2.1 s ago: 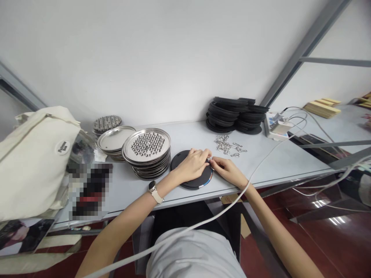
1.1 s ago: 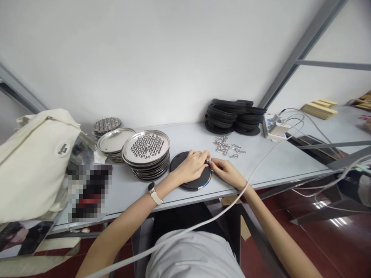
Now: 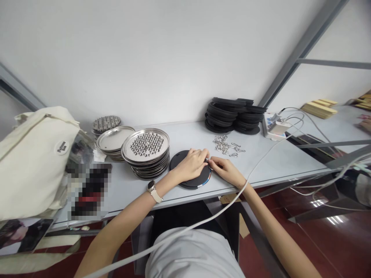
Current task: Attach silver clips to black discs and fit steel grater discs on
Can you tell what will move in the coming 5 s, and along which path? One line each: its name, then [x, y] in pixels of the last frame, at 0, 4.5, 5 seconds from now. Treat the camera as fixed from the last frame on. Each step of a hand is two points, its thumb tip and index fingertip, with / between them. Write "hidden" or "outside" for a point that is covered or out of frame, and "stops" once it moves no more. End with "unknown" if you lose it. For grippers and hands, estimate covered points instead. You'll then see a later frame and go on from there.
left hand: [206, 163]/[209, 161] [95, 150]/[89, 153] unknown

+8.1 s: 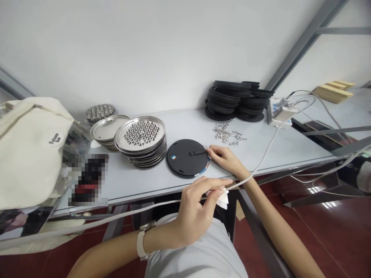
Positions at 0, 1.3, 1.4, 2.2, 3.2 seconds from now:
white crumpled tissue: [222, 198] [91, 157] [85, 151] hidden [90, 143]
left hand: [220, 191]/[233, 183] [97, 154]/[96, 152] [90, 147]/[92, 144] [87, 141]/[90, 132] [206, 154]/[205, 150]

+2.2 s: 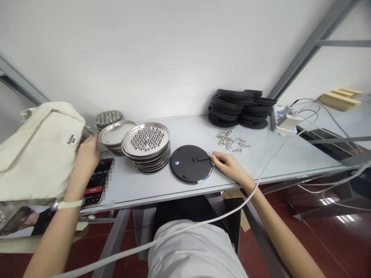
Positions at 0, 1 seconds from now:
left hand: [96, 145]/[99, 137] [209, 160]/[209, 156]

